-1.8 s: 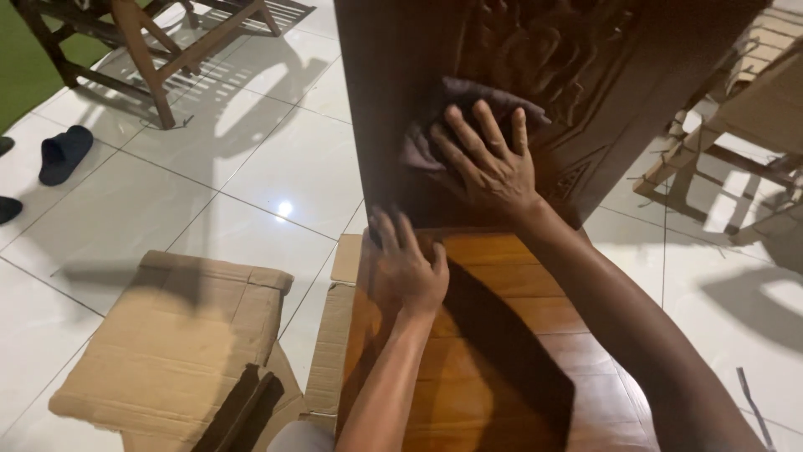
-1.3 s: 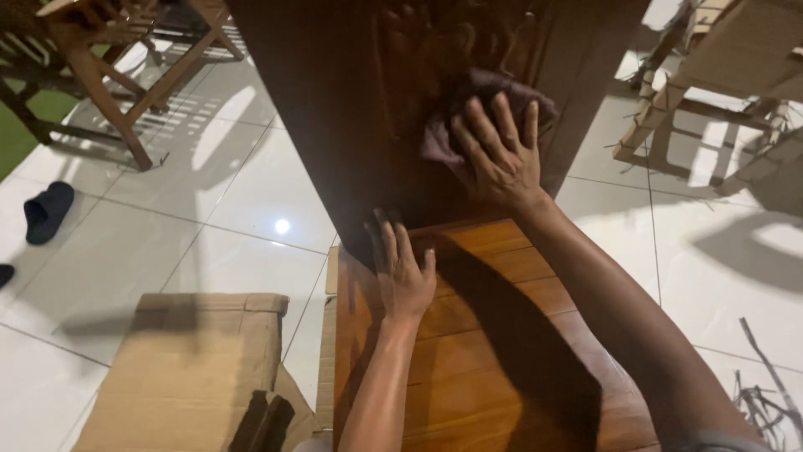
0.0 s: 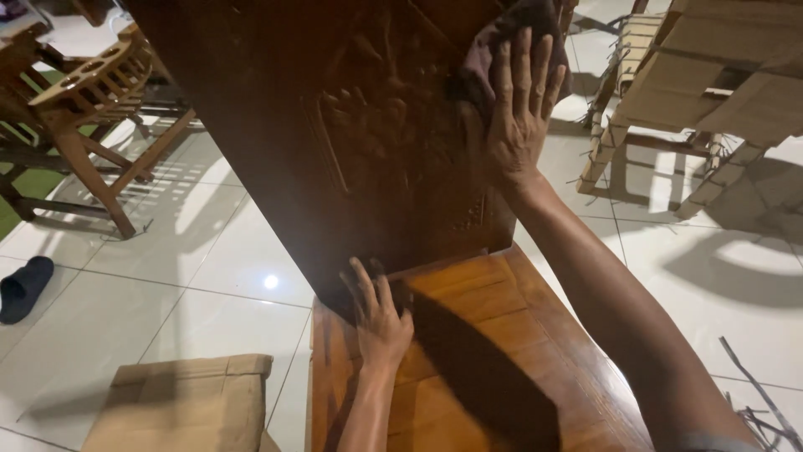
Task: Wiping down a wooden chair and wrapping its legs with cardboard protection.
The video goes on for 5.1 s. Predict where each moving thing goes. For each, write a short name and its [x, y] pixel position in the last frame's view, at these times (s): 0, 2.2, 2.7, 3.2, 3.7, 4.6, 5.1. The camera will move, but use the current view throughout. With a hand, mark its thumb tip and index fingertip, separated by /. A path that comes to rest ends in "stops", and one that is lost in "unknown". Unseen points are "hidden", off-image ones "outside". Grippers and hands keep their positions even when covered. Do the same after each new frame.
purple wiping cloth: [504, 60] [200, 46] [192, 81] [385, 52] [349, 89] [360, 57] [353, 49]
left hand: [406, 301]/[375, 261] [423, 302]/[387, 263] [423, 303]/[388, 263] [422, 302]/[384, 264] [417, 303]/[380, 263] stops
right hand: [462, 98]/[503, 48] [220, 91]/[195, 11] [220, 117]/[174, 84] [344, 100]/[363, 38] [309, 141]/[311, 84] [320, 88]/[339, 26] [316, 81]/[322, 29]

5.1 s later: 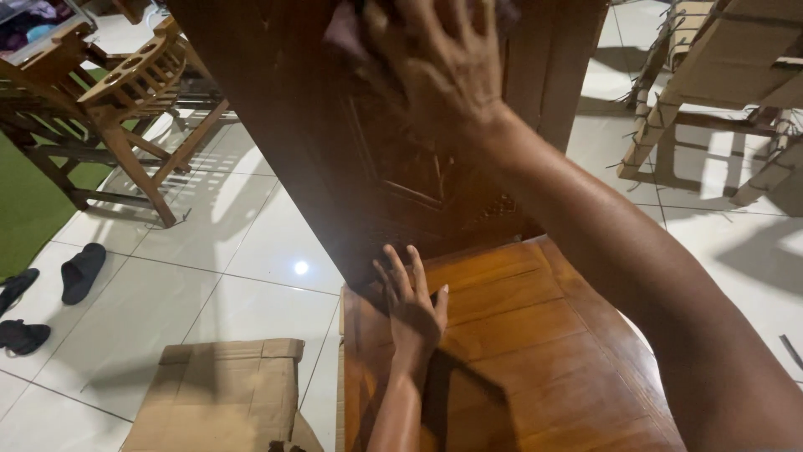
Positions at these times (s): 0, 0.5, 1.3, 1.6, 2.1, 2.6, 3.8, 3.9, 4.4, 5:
purple wiping cloth: [395, 28] [378, 39] [521, 90] [511, 132] [513, 249] [503, 259] [561, 321] [624, 340] outside outside
left hand: [446, 289]/[413, 250] [446, 290]/[411, 250] [446, 287]/[418, 247] [449, 286]/[421, 256] [446, 283]/[412, 239] [433, 275]/[413, 245] [405, 259]/[410, 257] [415, 261]/[417, 258] [537, 356]/[537, 343] outside
right hand: [358, 61]/[365, 8] [368, 83]/[369, 17] [488, 119]/[513, 78] [487, 164]/[493, 129] [507, 291]/[495, 251] [492, 293]/[481, 261] [542, 348]/[540, 312] [584, 356]/[590, 319] outside/[646, 441] outside

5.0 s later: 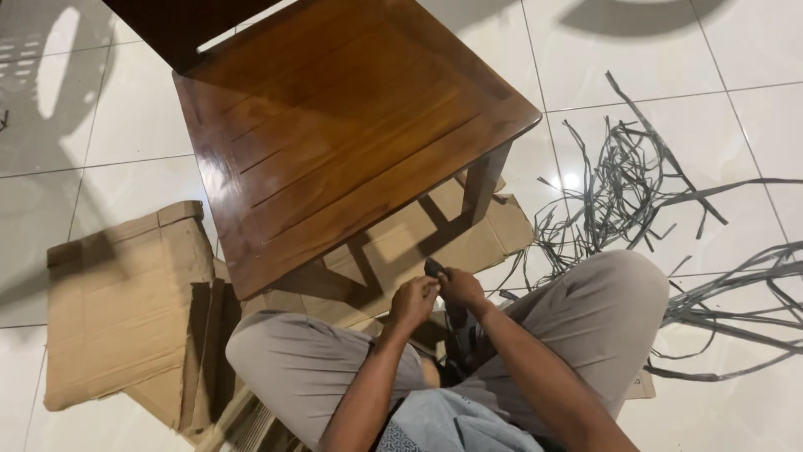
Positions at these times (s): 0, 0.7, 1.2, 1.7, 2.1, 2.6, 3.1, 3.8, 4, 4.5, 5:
purple wiping cloth: [437, 269] [409, 223] [454, 183] stops
wooden chair with carved backrest: [341, 126] [341, 126] [335, 112] [333, 111] [339, 108] [349, 80] [355, 61] [329, 72] [328, 74] [329, 74] [322, 76]
left hand: [435, 290]/[438, 285] [434, 296]/[433, 288] [378, 262]/[377, 262] [329, 276]/[306, 282] [327, 277]/[304, 280] [329, 226]/[308, 237] [326, 209]/[316, 214] [249, 135]/[269, 125] [276, 130]/[290, 123] [318, 134]/[330, 129] [314, 140]/[328, 134]
right hand: [439, 275]/[443, 277] [423, 242]/[431, 240] [482, 167]/[500, 156] [482, 152]/[498, 140] [485, 152]/[496, 138] [479, 104]/[494, 81] [479, 70]/[486, 43] [405, 83]/[456, 50] [417, 61]/[448, 24] [437, 45]/[444, 40] [437, 71]/[443, 50]

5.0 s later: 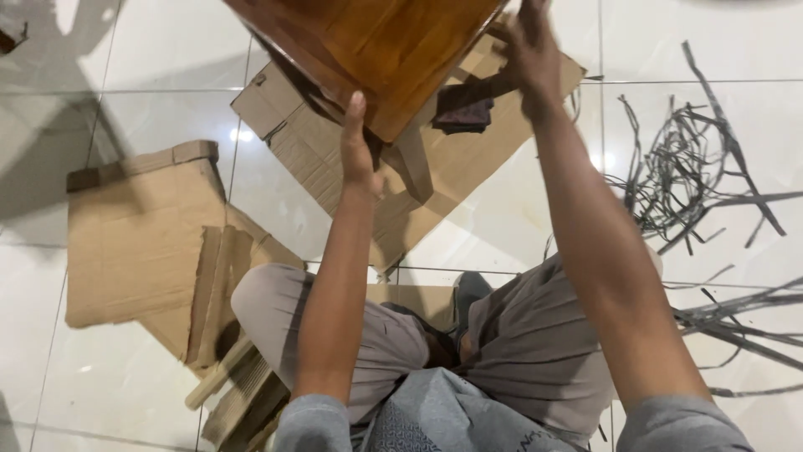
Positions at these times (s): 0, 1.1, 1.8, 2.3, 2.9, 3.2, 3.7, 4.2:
wooden chair with carved backrest: [374, 25] [459, 160] stops
folded cardboard strip: hidden hidden [286, 381] [291, 372] [300, 344] [334, 307] [361, 284] [383, 270]
folded cardboard strip: hidden hidden hidden hidden hidden [329, 324] [353, 298] [366, 288]
left hand: [358, 104]/[367, 93] [476, 250]/[475, 242] [392, 299]/[379, 294] [363, 326]/[349, 324] [327, 299]/[329, 297] [339, 278]/[336, 269] [361, 254]/[347, 239] [375, 248]/[355, 230]
right hand: [504, 26]/outside [481, 257]/[479, 254] [414, 296]/[412, 292] [415, 292]/[413, 287] [414, 287]/[412, 281] [382, 290]/[375, 263] [384, 258]/[382, 239] [391, 233]/[401, 227]

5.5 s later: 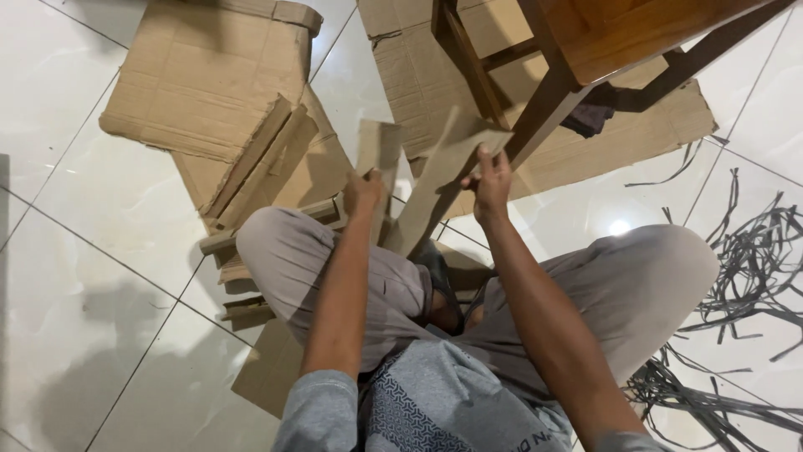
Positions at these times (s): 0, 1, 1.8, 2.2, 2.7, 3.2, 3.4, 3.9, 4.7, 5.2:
folded cardboard strip: [439, 182] [536, 142] [530, 127] [518, 129] [519, 136] [514, 156] stops
folded cardboard strip: [375, 169] [355, 174] stops
short black plastic string: [678, 173] [678, 173] [678, 173] [678, 173] [678, 173] [678, 173] [678, 173] [678, 173] [560, 210] [543, 214]
left hand: [373, 171]/[355, 174] [533, 129]/[515, 82] [523, 136]/[500, 88] [517, 138]/[494, 101] [527, 144]/[483, 139] [523, 170]/[475, 128] [506, 197]/[467, 179] [516, 258]/[500, 239] [513, 222]/[506, 229] [514, 236]/[520, 238]
right hand: [484, 146]/[486, 144] [568, 100]/[560, 106] [525, 123]/[535, 115] [527, 134]/[531, 124] [523, 146]/[525, 141] [537, 169]/[544, 166] [559, 189]/[574, 191] [586, 196]/[604, 197] [512, 249]/[509, 254] [547, 214]/[537, 213]

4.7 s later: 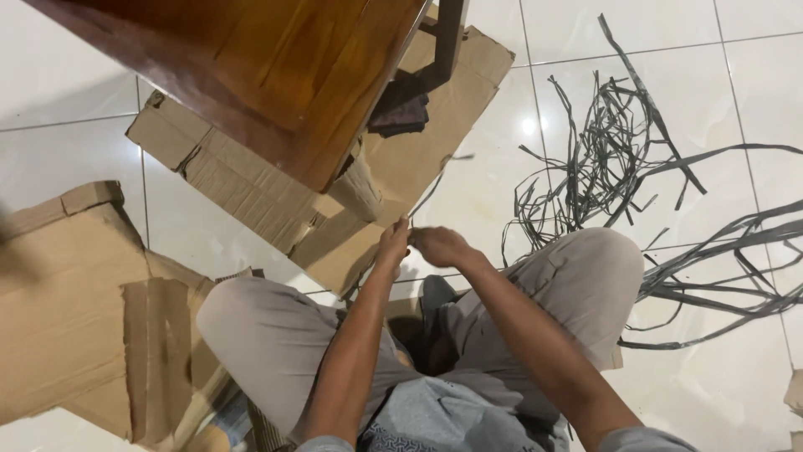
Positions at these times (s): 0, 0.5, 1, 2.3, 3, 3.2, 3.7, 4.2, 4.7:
folded cardboard strip: [356, 188] [356, 188] [341, 185] [342, 189] [335, 191] [336, 196] [343, 200] [347, 198] [345, 191]
short black plastic string: [429, 192] [412, 209] [435, 203] [377, 151] [335, 178] hidden hidden hidden [267, 182]
left hand: [409, 218]/[410, 224] [411, 232]/[420, 230] [356, 207]/[319, 194] [364, 183]/[339, 146] [365, 180]/[340, 147] [350, 187]/[335, 153] [304, 161]/[326, 142] [311, 142]/[312, 128] [290, 174]/[285, 169]
right hand: [417, 244]/[421, 247] [420, 203]/[416, 203] [430, 133]/[432, 134] [385, 155]/[401, 175] [346, 192]/[348, 178] [321, 198]/[345, 176] [326, 196]/[346, 170] [329, 194]/[344, 170] [335, 181]/[352, 158]

